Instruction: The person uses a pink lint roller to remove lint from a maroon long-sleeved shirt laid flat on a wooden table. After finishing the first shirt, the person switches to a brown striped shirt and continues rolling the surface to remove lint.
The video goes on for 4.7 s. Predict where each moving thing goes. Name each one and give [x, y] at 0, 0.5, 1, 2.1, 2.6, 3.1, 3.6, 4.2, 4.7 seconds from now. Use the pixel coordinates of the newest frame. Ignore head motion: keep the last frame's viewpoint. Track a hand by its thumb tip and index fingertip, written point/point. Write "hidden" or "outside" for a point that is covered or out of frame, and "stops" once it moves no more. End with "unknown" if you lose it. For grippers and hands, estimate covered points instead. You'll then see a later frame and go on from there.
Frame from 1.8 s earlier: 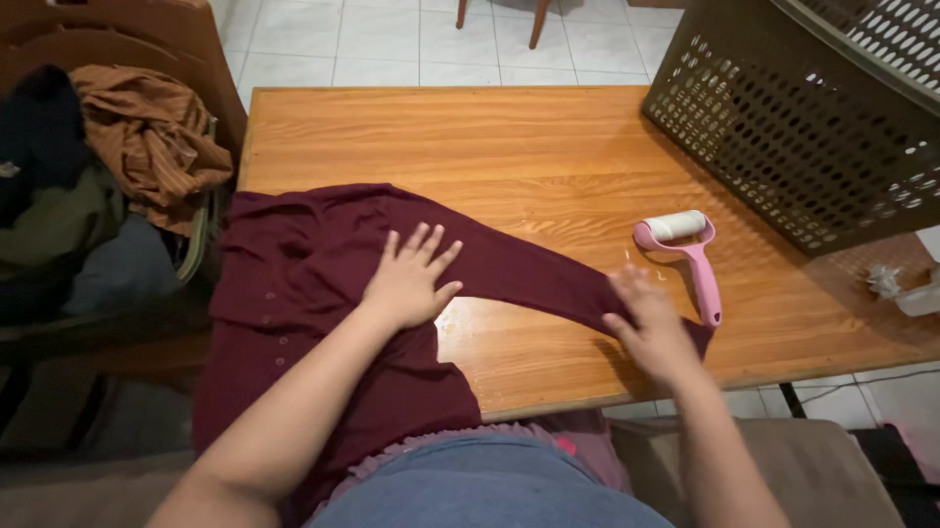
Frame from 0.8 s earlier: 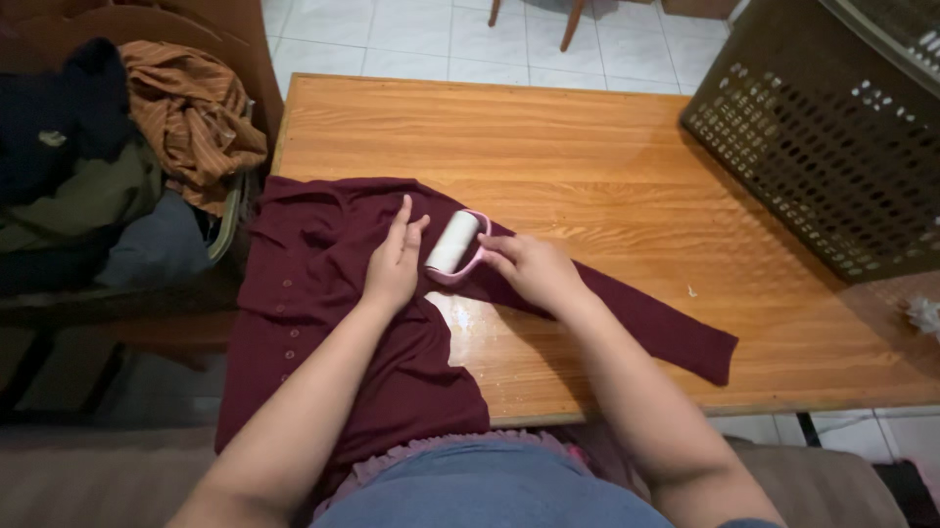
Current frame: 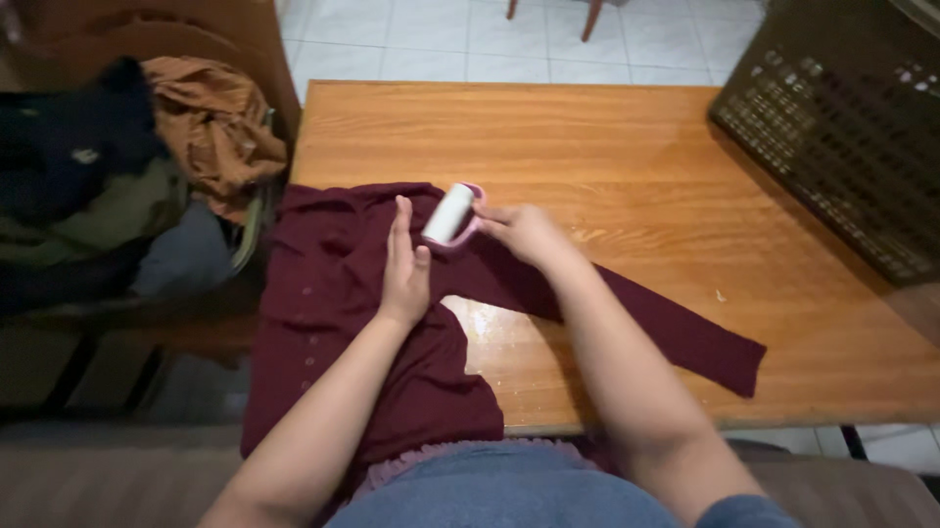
pink lint roller: [458, 219] [761, 361] [521, 262] [477, 238] [702, 251] [629, 246] [630, 253] [639, 231] [598, 224]
maroon long-sleeved shirt: [357, 298] [369, 300] [368, 308] [380, 325] [513, 294] [526, 316] [530, 311] [523, 298] [529, 314]
left hand: [426, 247]/[400, 199] [486, 292]/[480, 244] [482, 292]/[481, 245] [390, 344]/[359, 290] [583, 364]/[576, 303] [489, 372]/[479, 336] [464, 226]/[478, 224] [470, 320]/[480, 271] [477, 437]/[488, 387]
right hand: [478, 225]/[476, 208] [808, 379]/[789, 365] [549, 278]/[545, 261] [501, 264]/[514, 242] [717, 275]/[728, 254] [646, 276]/[673, 273] [659, 273]/[668, 268] [650, 263]/[684, 258] [610, 269]/[645, 260]

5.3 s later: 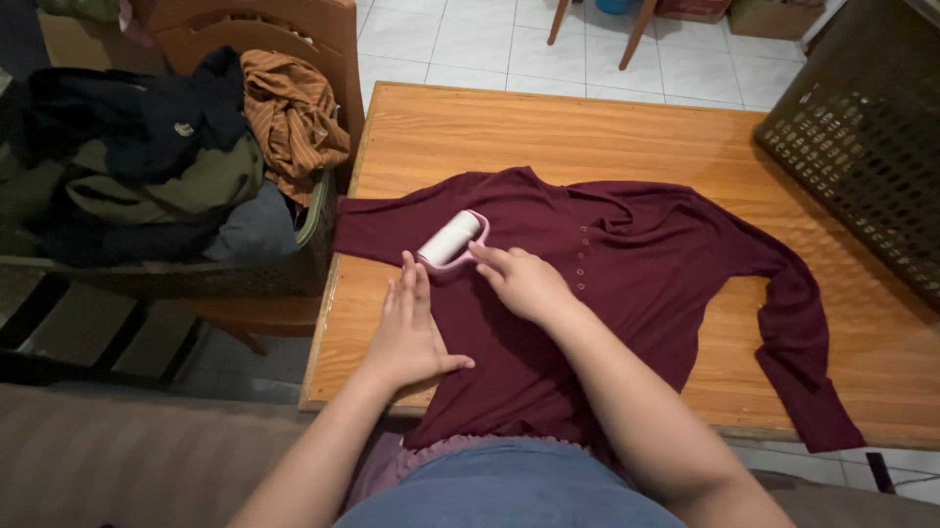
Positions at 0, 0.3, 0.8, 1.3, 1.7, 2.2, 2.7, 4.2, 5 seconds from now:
pink lint roller: [458, 245] [568, 332] [459, 195] [536, 283] [490, 169] [674, 234] [688, 151] [643, 284] [630, 228]
maroon long-sleeved shirt: [573, 301] [565, 281] [576, 284] [566, 291] [561, 297] [563, 309] [549, 267] [556, 251] [574, 280]
left hand: [472, 367]/[415, 262] [471, 346]/[429, 262] [465, 350]/[440, 266] [462, 341]/[454, 295] [460, 341]/[450, 294] [454, 295]/[433, 285] [488, 197]/[479, 155] [579, 364]/[553, 278] [480, 347]/[481, 298]
right hand: [483, 271]/[473, 248] [597, 364]/[584, 335] [471, 211]/[468, 197] [550, 322]/[547, 291] [493, 183]/[497, 174] [682, 274]/[677, 263] [685, 187]/[691, 180] [654, 324]/[652, 296] [606, 293]/[647, 239]

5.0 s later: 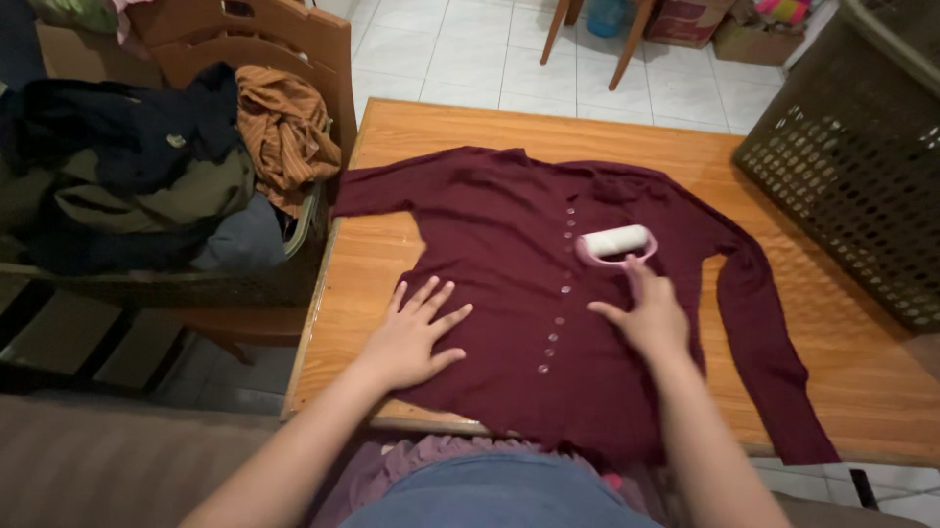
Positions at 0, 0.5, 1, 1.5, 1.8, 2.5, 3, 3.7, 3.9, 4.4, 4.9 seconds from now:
pink lint roller: [618, 246] [545, 328] [506, 279] [447, 232] [516, 268] [424, 232] [540, 313] [553, 319] [550, 285] [497, 188] [534, 335]
maroon long-sleeved shirt: [561, 293] [577, 294] [572, 278] [573, 292] [564, 295] [567, 292] stops
left hand: [466, 355]/[470, 307] [457, 376]/[453, 350] [452, 363]/[436, 353] [434, 345]/[433, 335] [426, 337]/[422, 324] [425, 336]/[417, 318] [436, 342]/[430, 318] [434, 313]/[426, 302] [458, 290]/[433, 230] [452, 285]/[423, 229] [429, 259]/[430, 256]
right hand: [593, 309]/[635, 258] [575, 359]/[565, 335] [532, 301]/[524, 283] [465, 247]/[461, 231] [537, 284]/[531, 268] [446, 244]/[442, 232] [560, 344]/[556, 319] [576, 341]/[569, 317] [574, 318]/[568, 296] [507, 200]/[507, 190] [557, 356]/[555, 334]

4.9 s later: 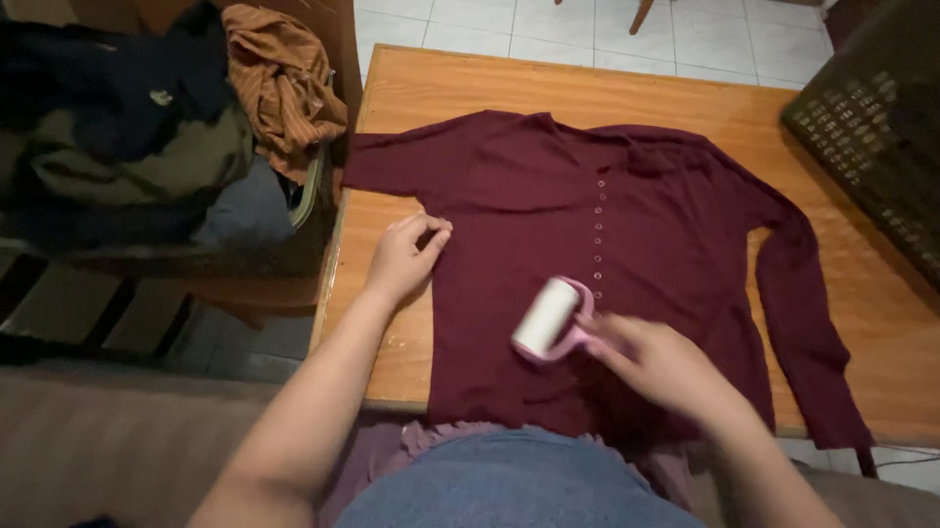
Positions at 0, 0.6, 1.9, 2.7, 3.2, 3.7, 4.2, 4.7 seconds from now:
pink lint roller: [558, 323] [584, 337] [473, 197] [462, 188] [578, 297] [498, 252] [715, 266] [668, 186]
maroon long-sleeved shirt: [595, 268] [594, 268] [592, 273] [594, 269] [590, 274] [592, 272] [589, 273] [565, 240]
left hand: [442, 237]/[442, 233] [417, 214]/[434, 220] [421, 248]/[430, 206] [425, 223]/[406, 178] [436, 260]/[440, 223] [416, 230]/[422, 211] [546, 311]/[527, 254] [513, 260]/[503, 205]
right hand: [585, 347]/[579, 321] [616, 366]/[610, 339] [495, 213]/[495, 194] [487, 210]/[482, 188] [608, 322]/[602, 294] [520, 280]/[517, 251] [707, 313]/[716, 306] [664, 225]/[695, 215]

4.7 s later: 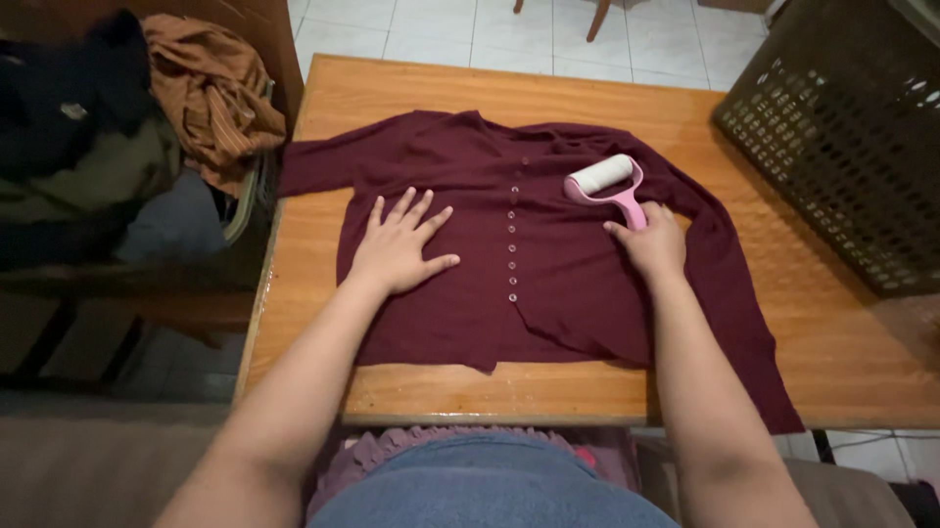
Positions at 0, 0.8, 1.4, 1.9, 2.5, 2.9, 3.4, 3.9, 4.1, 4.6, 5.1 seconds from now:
pink lint roller: [609, 186] [638, 329] [662, 336] [471, 333] [495, 340] [377, 320] [485, 274] [421, 217] [500, 276] [402, 180] [640, 369]
maroon long-sleeved shirt: [511, 242] [511, 255] [511, 257] [523, 257] [505, 254] [508, 256] [515, 256] [507, 253] [505, 250] [513, 263] [512, 261]
left hand: [457, 263]/[447, 209] [507, 396]/[519, 386] [504, 404]/[516, 387] [379, 362]/[374, 311] [346, 356]/[333, 359] [313, 332]/[323, 311] [433, 322]/[374, 262] [431, 324]/[373, 263] [431, 323]/[373, 264] [430, 321]/[374, 262] [442, 322]/[392, 262]
right hand: [607, 225]/[637, 214] [678, 368]/[674, 337] [703, 377]/[697, 346] [514, 351]/[499, 328] [528, 358]/[523, 336] [416, 336]/[401, 313] [516, 302]/[514, 276] [440, 234]/[442, 214] [525, 304]/[526, 279] [422, 194]/[422, 178] [679, 402]/[675, 373]

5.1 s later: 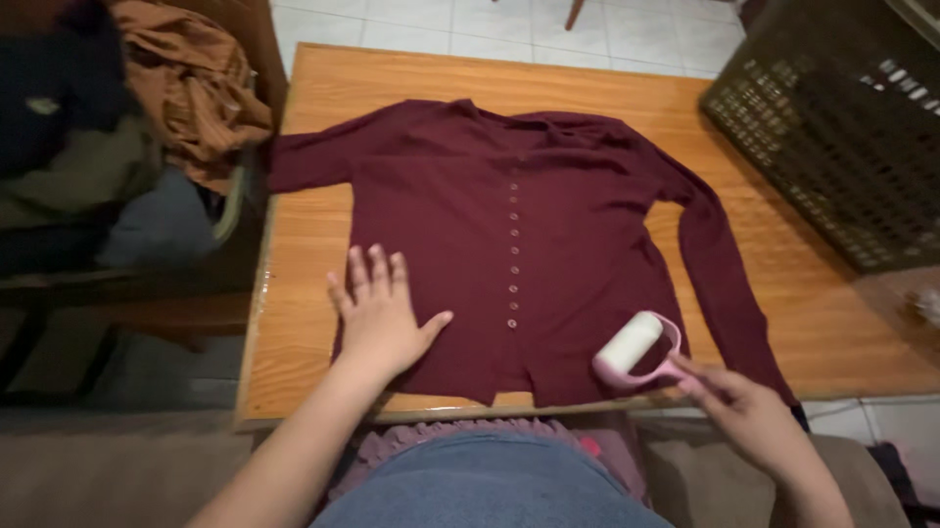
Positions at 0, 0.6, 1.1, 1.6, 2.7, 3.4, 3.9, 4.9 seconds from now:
pink lint roller: [642, 353] [525, 200] [681, 311] [603, 266] [617, 255] [488, 301] [569, 287] [658, 294]
maroon long-sleeved shirt: [513, 252] [515, 248] [507, 251] [532, 266] [619, 265] [685, 264] [688, 248] [687, 257]
left hand: [445, 316]/[391, 258] [520, 339]/[496, 270] [451, 287]/[427, 248] [483, 407]/[481, 390] [344, 312]/[339, 302] [356, 337]/[346, 301] [332, 326]/[326, 302] [386, 292]/[362, 278]
right hand: [682, 384]/[675, 356] [544, 226]/[546, 201] [695, 355]/[717, 312] [616, 308]/[625, 300] [620, 306]/[659, 286] [512, 301]/[502, 275] [596, 287]/[587, 270] [700, 314]/[702, 293]

